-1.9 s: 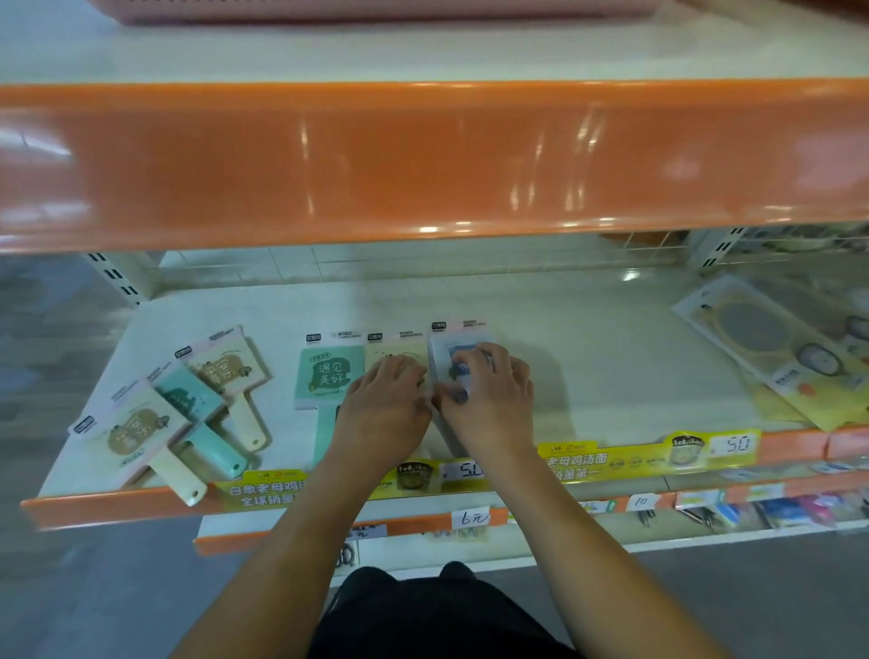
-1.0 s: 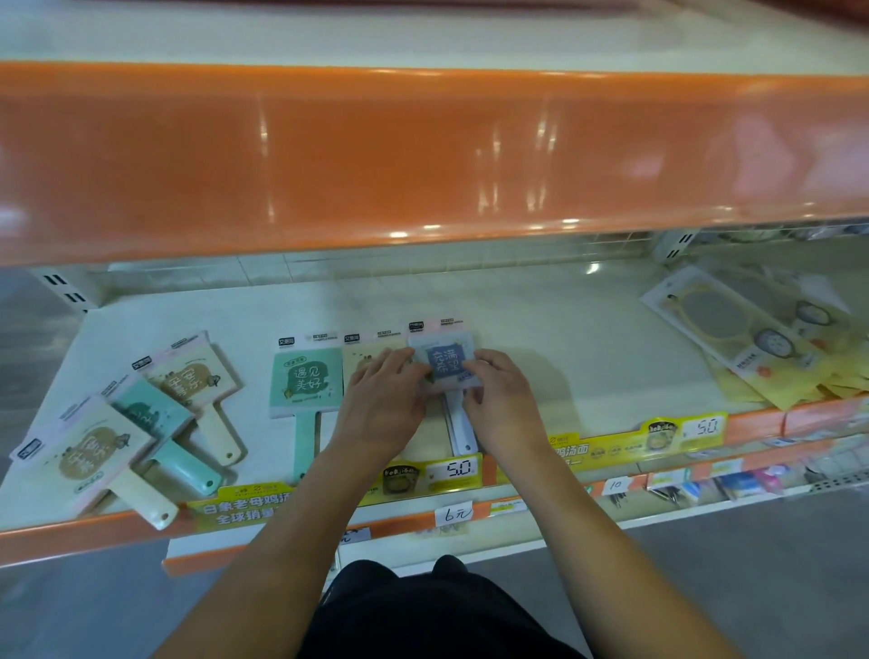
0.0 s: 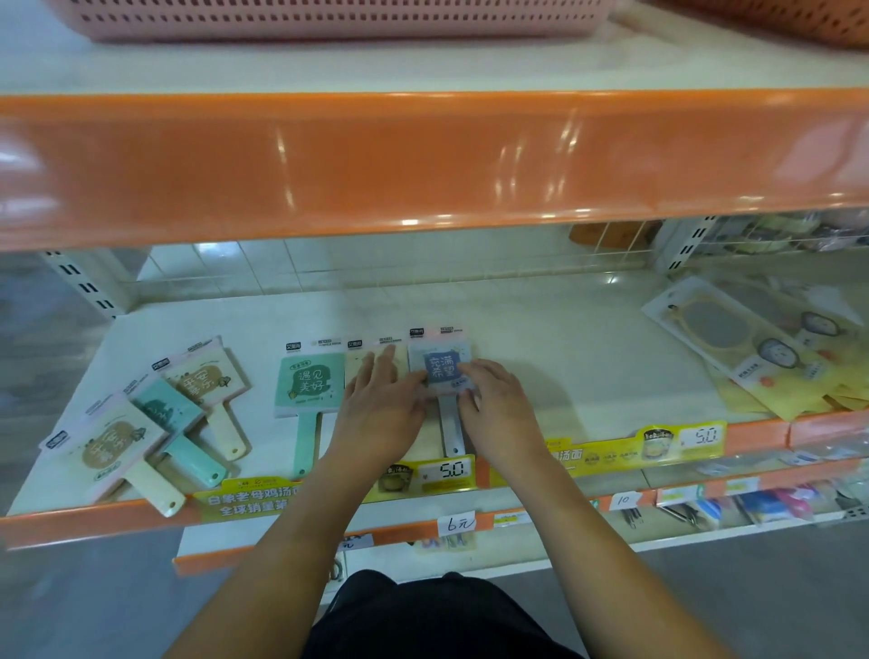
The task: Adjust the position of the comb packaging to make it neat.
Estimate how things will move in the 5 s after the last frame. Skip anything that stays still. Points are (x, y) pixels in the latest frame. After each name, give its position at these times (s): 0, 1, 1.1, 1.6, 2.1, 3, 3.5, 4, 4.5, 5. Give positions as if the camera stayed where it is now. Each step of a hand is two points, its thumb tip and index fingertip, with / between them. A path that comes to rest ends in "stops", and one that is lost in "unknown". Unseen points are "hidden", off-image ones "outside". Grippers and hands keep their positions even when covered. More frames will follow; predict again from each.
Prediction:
cream square hand mirror pack: (114, 451) (114, 451) (114, 451) (114, 451) (101, 454) (94, 451) (162, 404) (309, 389) (360, 374) (362, 375)
left hand: (423, 396)/(424, 361) (226, 471)/(204, 427) (189, 472)/(169, 430) (11, 474)/(14, 438) (9, 472)/(13, 434) (8, 471)/(14, 434) (80, 430)/(86, 393) (250, 408)/(260, 372) (298, 390)/(306, 360) (307, 387)/(311, 357)
right hand: (465, 392)/(461, 364) (255, 444)/(254, 408) (225, 447)/(226, 412) (66, 463)/(80, 426) (59, 478)/(71, 434) (52, 479)/(64, 442) (118, 421)/(145, 383) (275, 399)/(305, 369) (328, 375)/(354, 357) (332, 375)/(359, 360)

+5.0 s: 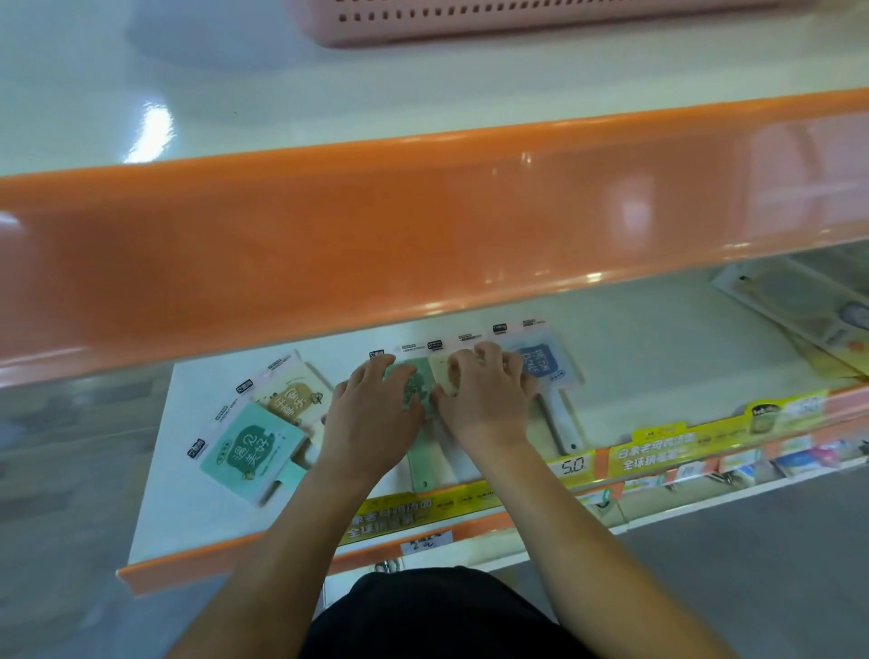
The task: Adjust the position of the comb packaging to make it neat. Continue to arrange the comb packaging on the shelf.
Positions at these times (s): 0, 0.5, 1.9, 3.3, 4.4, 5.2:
mint green square hand mirror pack: (257, 454) (257, 454) (257, 454) (257, 454) (237, 465) (238, 456)
left hand: (414, 396)/(409, 364) (476, 395)/(471, 365) (512, 386)/(502, 360) (388, 434)/(370, 405) (179, 487)/(169, 456) (179, 476)/(171, 444)
right hand: (434, 381)/(454, 363) (499, 367)/(504, 344) (525, 380)/(526, 355) (406, 409)/(409, 372) (213, 507)/(214, 444) (217, 500)/(213, 443)

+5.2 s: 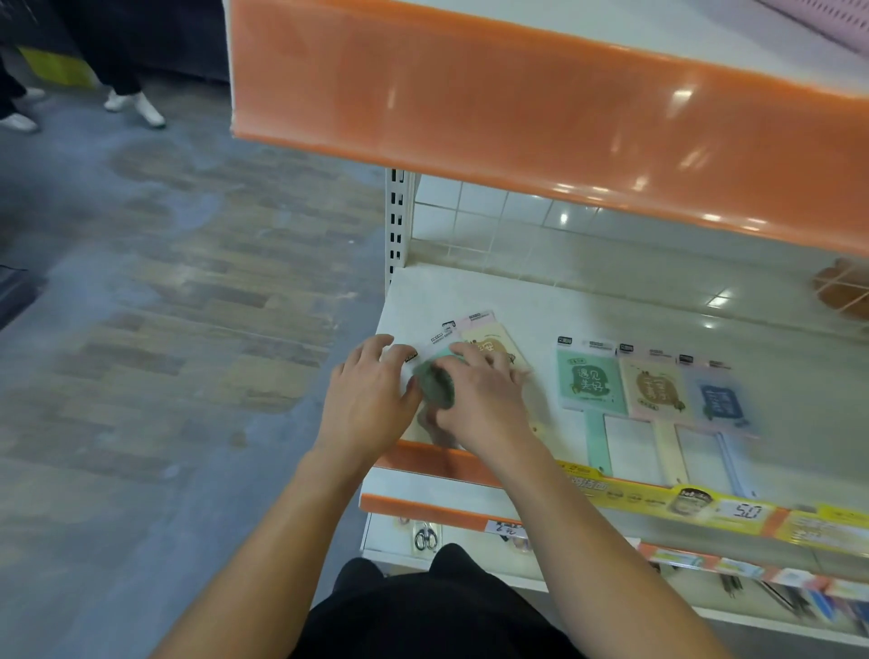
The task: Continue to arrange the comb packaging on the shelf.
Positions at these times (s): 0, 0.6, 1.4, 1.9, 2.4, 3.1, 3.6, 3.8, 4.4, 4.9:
mint green square hand mirror pack: (440, 380) (517, 353) (579, 376) (578, 377) (585, 382) (599, 384) stops
left hand: (415, 376)/(408, 349) (473, 368)/(469, 340) (523, 365)/(521, 340) (503, 374)/(504, 351) (549, 385)/(547, 356) (630, 400)/(615, 366) (631, 408)/(609, 376) (633, 411)/(612, 378) (647, 412)/(621, 377) (573, 384)/(554, 350)
right hand: (430, 408)/(433, 361) (497, 365)/(516, 334) (559, 376)/(580, 361) (558, 374)/(576, 358) (583, 395)/(598, 377) (668, 393)/(676, 374) (674, 402)/(680, 383) (676, 402)/(681, 382) (674, 402)/(681, 383) (618, 371)/(628, 343)

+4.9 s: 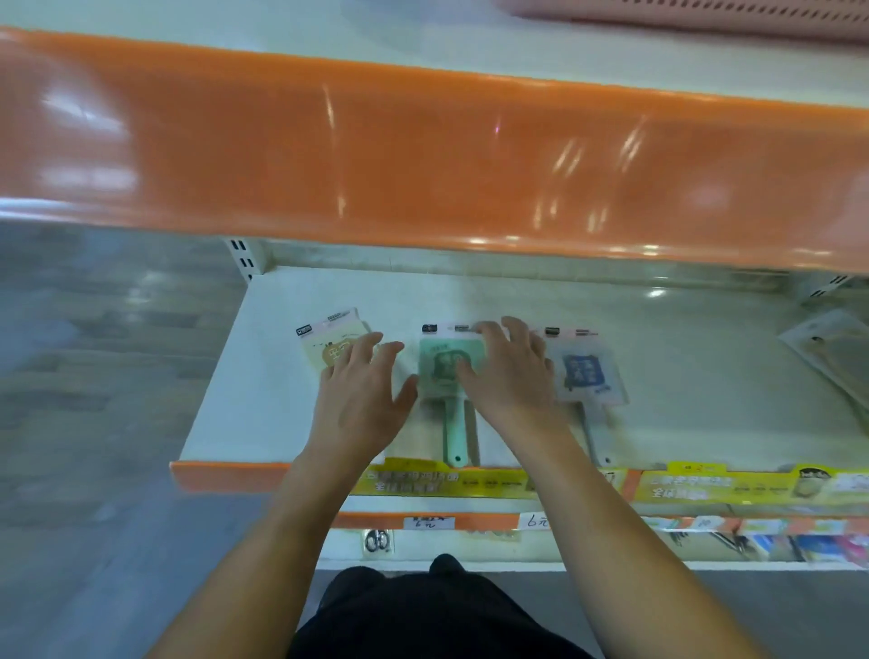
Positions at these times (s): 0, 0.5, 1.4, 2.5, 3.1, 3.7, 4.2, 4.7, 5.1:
cream square hand mirror pack: (341, 353) (341, 353) (332, 364) (409, 351) (505, 358) (510, 366) (513, 369) (514, 368) (522, 371)
left hand: (413, 377)/(398, 343) (314, 378)/(297, 350) (271, 386)/(265, 360) (341, 383)/(334, 348) (444, 392)/(434, 356) (471, 382)/(462, 354) (498, 399)/(500, 359) (503, 391)/(502, 361) (514, 385)/(517, 350)
right hand: (462, 356)/(476, 325) (351, 360)/(364, 326) (305, 397)/(317, 353) (377, 380)/(401, 349) (478, 380)/(503, 353) (488, 384)/(514, 360) (539, 394)/(537, 360) (555, 397)/(541, 365) (561, 402)/(558, 361)

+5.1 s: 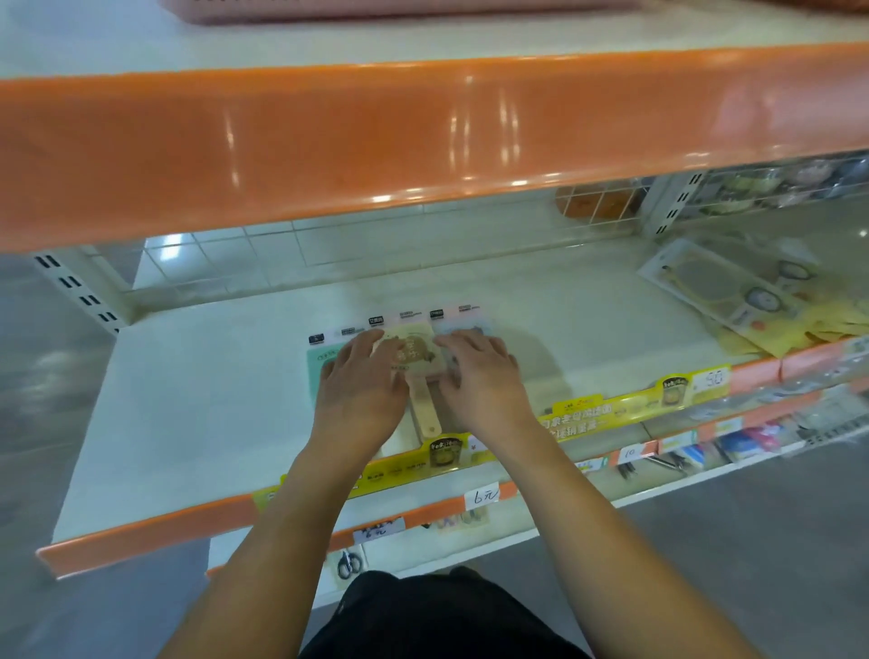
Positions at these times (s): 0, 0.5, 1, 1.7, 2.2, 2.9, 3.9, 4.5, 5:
round mirror in yellow pouch: (726, 292) (726, 292) (726, 292) (726, 292) (726, 292) (728, 294) (705, 292) (684, 299) (580, 305)
left hand: (397, 372)/(395, 338) (503, 405)/(505, 369) (605, 432)/(610, 392) (760, 428)/(748, 389) (729, 371)/(722, 338) (711, 312)/(693, 287) (704, 302)/(683, 280) (663, 309)/(644, 286) (551, 320)/(531, 296)
right hand: (446, 376)/(438, 340) (525, 418)/(535, 385) (626, 450)/(639, 414) (776, 442)/(783, 404) (750, 376)/(765, 347) (721, 317)/(718, 290) (715, 312)/(707, 280) (682, 305)/(679, 281) (574, 306)/(571, 282)

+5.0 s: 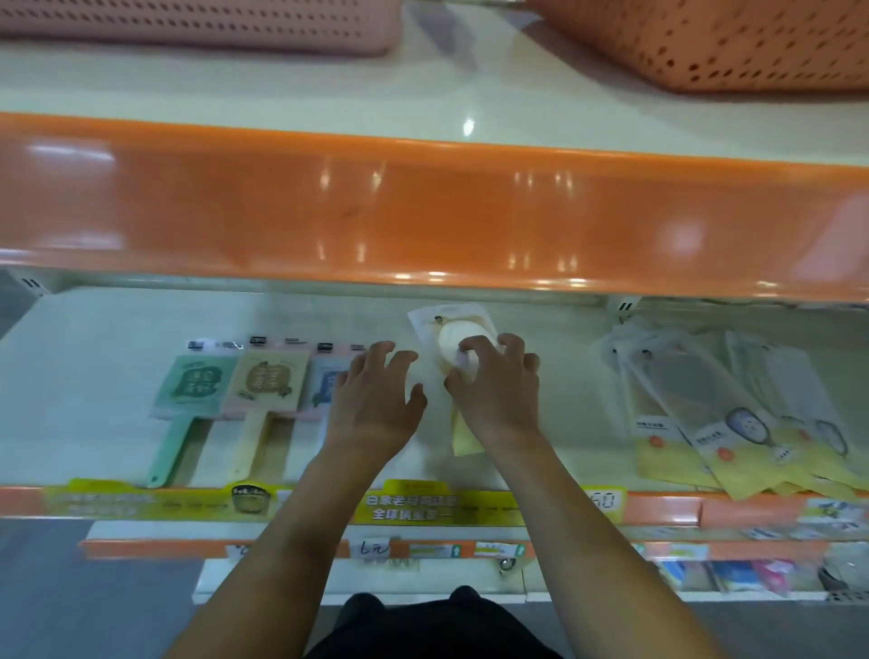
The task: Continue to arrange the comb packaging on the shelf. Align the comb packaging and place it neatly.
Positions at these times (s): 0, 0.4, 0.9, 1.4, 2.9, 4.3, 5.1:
round mirror in yellow pouch: (468, 374) (428, 392) (421, 396) (417, 401) stops
round mirror in yellow pouch: (717, 414) (717, 414) (717, 414) (717, 414) (708, 402) (668, 400) (531, 388)
left hand: (417, 383)/(410, 352) (359, 384)/(359, 353) (346, 389)/(346, 360) (359, 394)/(359, 363) (646, 418)/(638, 382) (616, 403)/(607, 371) (469, 385)/(463, 355)
right hand: (454, 373)/(463, 345) (404, 382)/(421, 359) (391, 387)/(413, 368) (389, 389)/(414, 366) (674, 428)/(684, 397) (654, 403)/(665, 372) (511, 385)/(520, 358)

